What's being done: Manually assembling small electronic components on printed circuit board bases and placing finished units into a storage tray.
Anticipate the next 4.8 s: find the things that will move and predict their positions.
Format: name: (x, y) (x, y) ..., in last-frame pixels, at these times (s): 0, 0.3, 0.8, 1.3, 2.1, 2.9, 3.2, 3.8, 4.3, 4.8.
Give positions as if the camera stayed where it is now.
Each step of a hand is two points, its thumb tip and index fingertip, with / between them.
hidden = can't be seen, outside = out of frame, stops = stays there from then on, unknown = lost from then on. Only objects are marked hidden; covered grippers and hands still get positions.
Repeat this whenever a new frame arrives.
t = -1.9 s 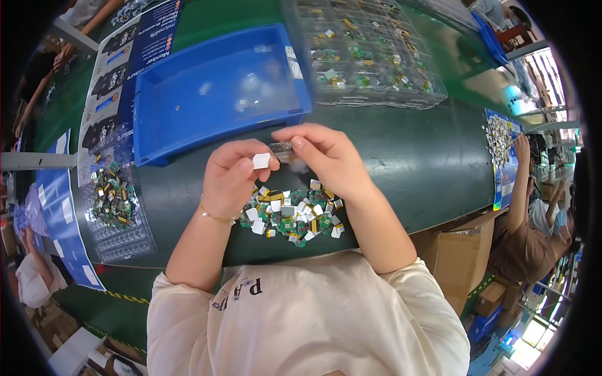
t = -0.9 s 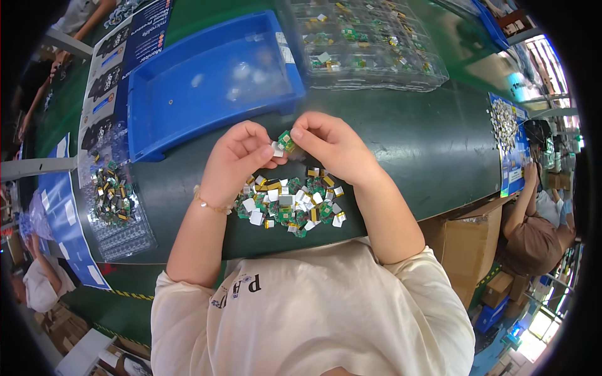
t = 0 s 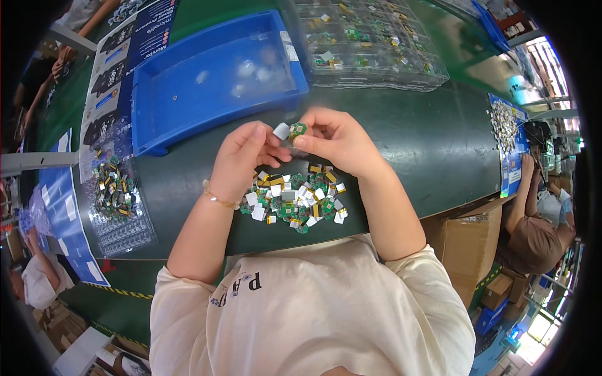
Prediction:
left hand: (264, 130)/(276, 136) (261, 125)/(274, 135) (273, 140)/(280, 138) (279, 141)/(285, 128) (277, 148)/(284, 135) (271, 137)/(284, 136) (269, 132)/(283, 131) (269, 131)/(282, 130) (268, 132)/(281, 129) (280, 149)/(282, 133)
right hand: (296, 140)/(300, 135) (295, 151)/(297, 147) (297, 149)/(302, 146) (296, 149)/(299, 142) (297, 146)/(298, 143) (291, 140)/(296, 141) (291, 139)/(295, 140) (292, 137)/(298, 135) (292, 137)/(306, 137) (292, 139)/(305, 135)

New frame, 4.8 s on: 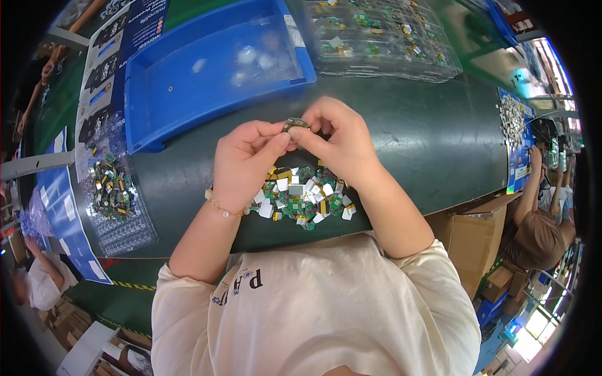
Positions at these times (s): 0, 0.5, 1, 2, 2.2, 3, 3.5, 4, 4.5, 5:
small green circuit board with display and white backlight: (295, 126) (292, 117) (289, 118) (278, 129) (232, 129) (191, 151) stops
small green circuit board with display and white backlight: hidden hidden hidden hidden hidden (322, 159) (316, 161) (294, 135) (260, 129) (279, 126)
left hand: (284, 142)/(287, 125) (272, 128)/(286, 121) (280, 136)/(285, 120) (256, 126)/(257, 121) (223, 138)/(220, 135) (188, 164)/(190, 153) (316, 223)/(302, 157) (295, 155)/(310, 153) (257, 136)/(267, 119) (276, 150)/(273, 126)
right hand: (298, 132)/(311, 127) (301, 128)/(308, 116) (304, 126)/(310, 120) (309, 138)/(314, 133) (303, 139)/(313, 128) (331, 155)/(330, 147) (326, 160)/(330, 153) (307, 147)/(314, 146) (294, 156)/(277, 138) (305, 108)/(285, 81)

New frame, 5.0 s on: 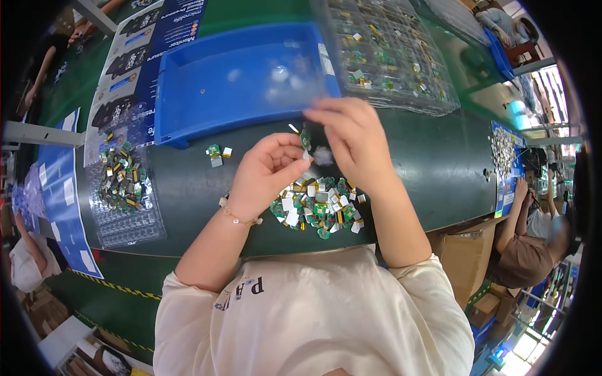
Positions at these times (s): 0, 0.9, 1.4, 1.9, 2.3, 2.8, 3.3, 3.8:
small green circuit board with display and white backlight: (305, 141) (315, 156) (315, 157) (314, 154) (312, 154) (310, 154) (311, 150) (308, 146)
left hand: (300, 162)/(299, 141) (304, 169)/(304, 154) (297, 157)/(309, 157) (293, 154)/(306, 152) (291, 152)/(305, 149) (290, 150)/(302, 150) (299, 164)/(300, 158) (287, 149)/(298, 147)
right hand: (331, 128)/(319, 103) (318, 167)/(322, 166) (314, 163)/(319, 164) (312, 159)/(321, 160) (311, 159)/(324, 157) (311, 157)/(324, 156) (308, 159)/(319, 156) (312, 153)/(319, 145)

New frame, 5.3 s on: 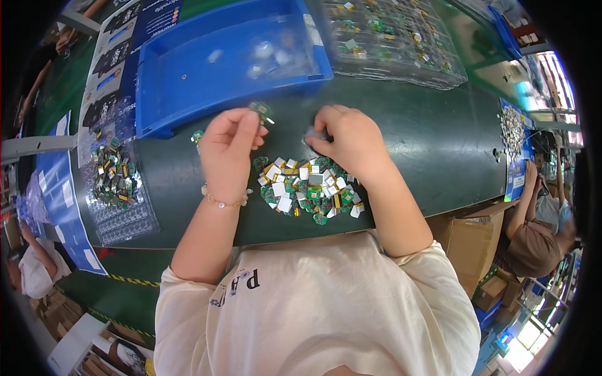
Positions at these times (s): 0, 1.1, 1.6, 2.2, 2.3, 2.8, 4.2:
small green circuit board with display and white backlight: (261, 113) (229, 128) (222, 123) stops
small green circuit board with display and white backlight: hidden (283, 161) (292, 129) (287, 131) (288, 133) (280, 129) (285, 141)
left hand: (254, 117)/(258, 118) (221, 112)/(214, 131) (247, 133)/(240, 152) (280, 134)/(281, 135) (284, 140)/(283, 139) (280, 140)/(279, 138) (265, 140)/(284, 133)
right hand: (315, 139)/(325, 131) (290, 162)/(295, 156) (305, 135)/(303, 129) (298, 143)/(303, 133) (295, 146)/(300, 135) (290, 151)/(290, 134) (307, 125)/(291, 111)

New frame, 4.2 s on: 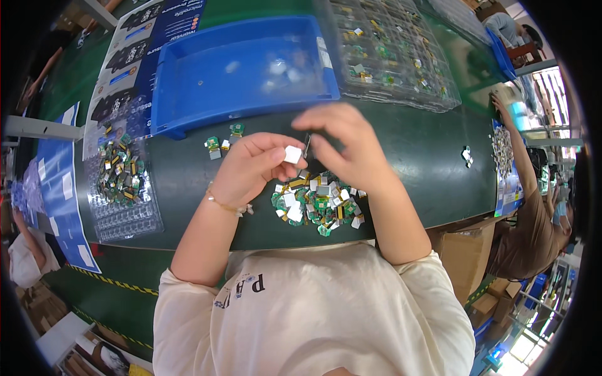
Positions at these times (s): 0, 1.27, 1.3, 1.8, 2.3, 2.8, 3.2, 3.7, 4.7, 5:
small green circuit board with display and white backlight: (297, 152) (310, 150) (309, 149) (308, 147) (307, 145) (306, 146) (307, 145) (306, 141) (303, 138) (287, 126)
left hand: (280, 150)/(297, 145) (290, 150)/(301, 147) (290, 149)/(301, 146) (287, 147)/(299, 143) (285, 144)/(298, 141) (287, 144)/(298, 145) (295, 157)/(300, 147) (291, 149)/(299, 144) (294, 149)/(296, 139) (274, 131)/(283, 126)
right hand: (318, 139)/(305, 125) (311, 154)/(317, 154) (311, 154)/(318, 154) (309, 152)/(321, 153) (308, 152)/(323, 152) (308, 151)/(323, 152) (307, 151)/(322, 151) (309, 148)/(316, 147) (313, 148)/(318, 146) (324, 148)/(327, 146)

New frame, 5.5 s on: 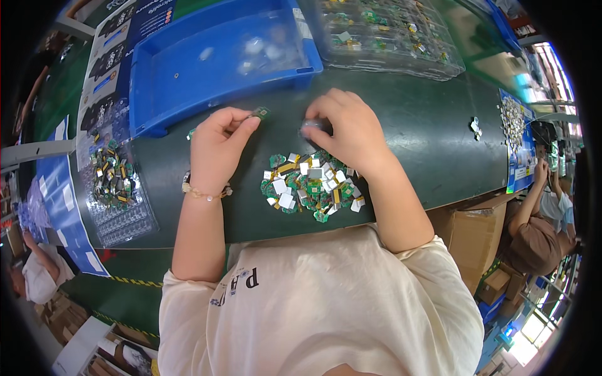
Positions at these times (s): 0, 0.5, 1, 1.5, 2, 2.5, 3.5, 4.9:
small green circuit board with display and white backlight: (259, 114) (247, 107) (273, 103) stops
small green circuit board with display and white backlight: (285, 168) (288, 168) (285, 143) (282, 123) (281, 123) (280, 123) (276, 126) (299, 133)
left hand: (254, 121)/(251, 119) (246, 112)/(241, 106) (247, 121)/(247, 131) (279, 132)/(278, 132) (277, 132)/(277, 133) (273, 124)/(274, 131) (253, 121)/(271, 118) (281, 134)/(291, 129)
right hand: (313, 127)/(319, 120) (291, 177)/(291, 164) (294, 133)/(285, 128) (293, 129)/(291, 121) (297, 128)/(291, 115) (295, 131)/(292, 123) (304, 116)/(298, 100) (299, 137)/(306, 135)

